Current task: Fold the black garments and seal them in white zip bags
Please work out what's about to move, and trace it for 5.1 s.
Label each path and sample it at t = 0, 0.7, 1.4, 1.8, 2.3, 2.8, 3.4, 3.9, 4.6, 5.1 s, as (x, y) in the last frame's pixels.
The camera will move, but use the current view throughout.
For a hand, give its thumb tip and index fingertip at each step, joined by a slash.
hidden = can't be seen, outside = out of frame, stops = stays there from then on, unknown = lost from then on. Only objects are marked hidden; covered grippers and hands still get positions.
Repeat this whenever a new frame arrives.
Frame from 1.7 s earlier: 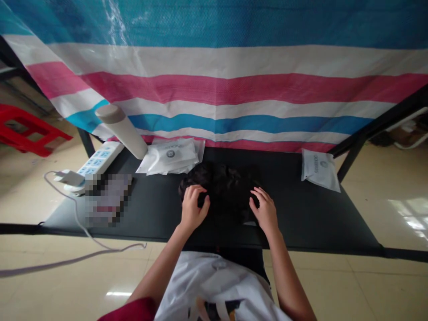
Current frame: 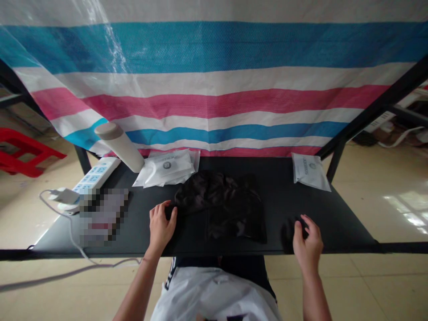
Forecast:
black garment: (226, 205) (233, 206) (231, 206) (229, 204) (225, 195) (227, 199) (229, 209) (224, 211) (219, 210) (218, 201)
left hand: (176, 208)/(172, 203) (206, 193)/(206, 190) (209, 243)/(218, 227) (202, 219)/(201, 225) (204, 197)/(198, 196) (205, 200)/(207, 192) (202, 209)/(212, 207) (207, 239)/(215, 219) (223, 246)/(227, 222) (219, 206)/(215, 195)
right hand: (299, 224)/(302, 216) (289, 220)/(293, 215) (260, 245)/(255, 229) (263, 223)/(258, 220) (248, 195)/(250, 191) (250, 200)/(248, 192) (256, 204)/(254, 205) (262, 195)/(252, 190) (227, 237)/(223, 226) (224, 219)/(222, 205)

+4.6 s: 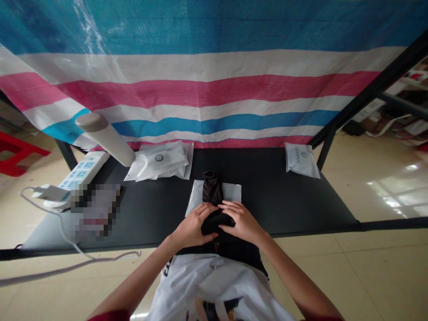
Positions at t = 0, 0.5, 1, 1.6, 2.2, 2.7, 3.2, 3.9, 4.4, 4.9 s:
black garment: (214, 201) (213, 192) (211, 190) (216, 184) (216, 190) (219, 192) (249, 198) (226, 219) (225, 201) (221, 194)
white zip bag with label: (215, 197) (215, 197) (215, 197) (208, 199) (194, 207) (194, 207) (201, 210) (214, 199) (207, 205) (210, 205)
left hand: (218, 233)/(221, 211) (213, 196)/(209, 186) (209, 203)/(202, 190) (215, 209)/(211, 195) (216, 191)/(205, 180) (222, 196)/(209, 180) (228, 225)/(226, 217) (216, 207)/(218, 206) (229, 219)/(232, 216) (228, 211)/(230, 208)
right hand: (222, 225)/(218, 215) (218, 209)/(216, 195) (213, 203)/(212, 197) (219, 177)/(218, 169) (222, 183)/(220, 180) (221, 200)/(218, 193) (250, 203)/(245, 194) (231, 224)/(221, 212) (229, 199)/(228, 199) (222, 205)/(219, 208)

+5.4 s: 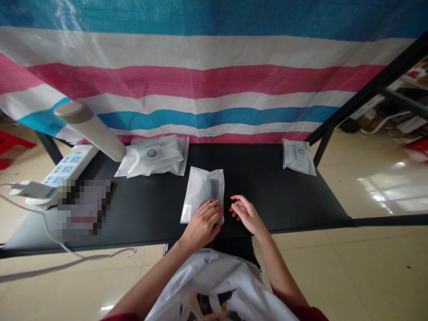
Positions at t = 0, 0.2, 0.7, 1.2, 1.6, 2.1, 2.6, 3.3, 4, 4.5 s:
black garment: (212, 188) (210, 184) (212, 199) hidden hidden hidden hidden hidden hidden hidden
white zip bag with label: (203, 195) (202, 192) (204, 207) (215, 208) (237, 183) (272, 156) stops
white zip bag with logo: (153, 155) (153, 155) (153, 155) (153, 155) (153, 155) (153, 155) (155, 156) (201, 223) (201, 232) (204, 235)
left hand: (221, 223)/(226, 215) (220, 215)/(223, 214) (227, 231)/(231, 234) (233, 252)/(235, 255) (228, 267)/(228, 273) (181, 190)/(182, 190) (162, 153)/(151, 134) (207, 179)/(202, 171) (223, 203)/(223, 203) (222, 197)/(218, 204)
right hand: (232, 204)/(230, 200) (223, 213)/(224, 207) (224, 207)/(230, 203) (217, 196)/(218, 189) (226, 198)/(223, 187) (235, 192)/(232, 184) (236, 191)/(235, 182) (232, 191)/(230, 193) (226, 196)/(227, 204) (224, 194)/(225, 205)

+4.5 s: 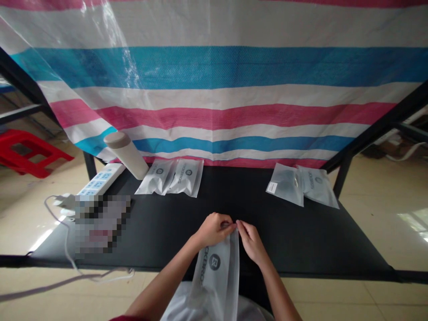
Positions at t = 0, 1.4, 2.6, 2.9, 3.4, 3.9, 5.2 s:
white zip bag with logo: (215, 267) (219, 229) (223, 229) (222, 240) (222, 240) (222, 240) hidden
black garment: hidden hidden (244, 221) (227, 223) (230, 216) (230, 215) (233, 222)
left hand: (235, 225)/(230, 232) (217, 225)/(215, 207) (221, 219)/(218, 202) (208, 220)/(202, 210) (209, 216)/(209, 204) (211, 219)/(211, 203) (198, 203)/(201, 202)
right hand: (237, 222)/(237, 234) (230, 228)/(226, 225) (255, 214)/(251, 212) (254, 216)/(251, 211) (257, 217)/(252, 215) (257, 217)/(254, 212) (258, 220)/(263, 207)

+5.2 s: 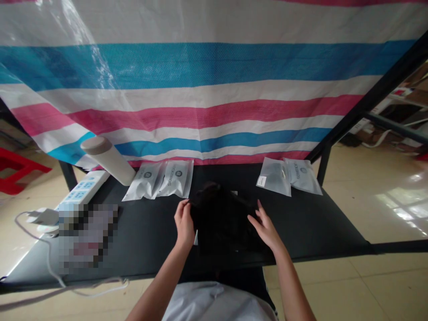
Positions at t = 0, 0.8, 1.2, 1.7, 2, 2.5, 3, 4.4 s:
black garment: (225, 218) (215, 200) (215, 203) (215, 205) (215, 206) (216, 201) (216, 202) (222, 207)
left hand: (189, 203)/(192, 202) (216, 208)/(214, 201) (216, 192)/(212, 198) (214, 193)/(212, 199) (213, 192)/(212, 198) (200, 184)/(199, 190) (184, 187)/(179, 194) (210, 194)/(211, 195)
right hand: (249, 214)/(254, 201) (236, 198)/(238, 190) (225, 183)/(226, 175) (227, 184)/(227, 180) (228, 183)/(228, 181) (229, 184)/(229, 181) (241, 181)/(243, 176) (238, 185)/(239, 185)

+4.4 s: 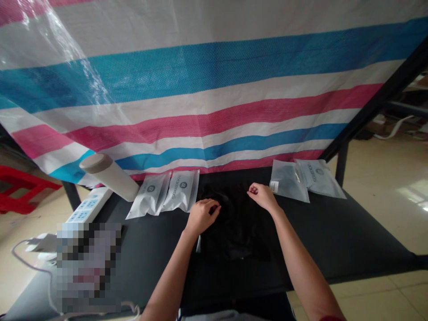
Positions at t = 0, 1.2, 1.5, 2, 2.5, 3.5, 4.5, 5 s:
black garment: (234, 219) (230, 225) (230, 218) (231, 216) (231, 219) (238, 231) (228, 209) (228, 201)
left hand: (220, 206)/(220, 207) (205, 247)/(209, 246) (205, 214)/(205, 213) (208, 218)/(199, 206) (212, 224)/(207, 210) (217, 258)/(225, 236) (226, 237)/(234, 221) (227, 216)/(231, 207)
right hand: (249, 192)/(250, 193) (265, 252)/(259, 243) (257, 219)/(262, 227) (252, 206)/(259, 193) (255, 215)/(254, 206) (272, 220)/(267, 225) (239, 202)/(227, 202) (231, 219)/(227, 209)

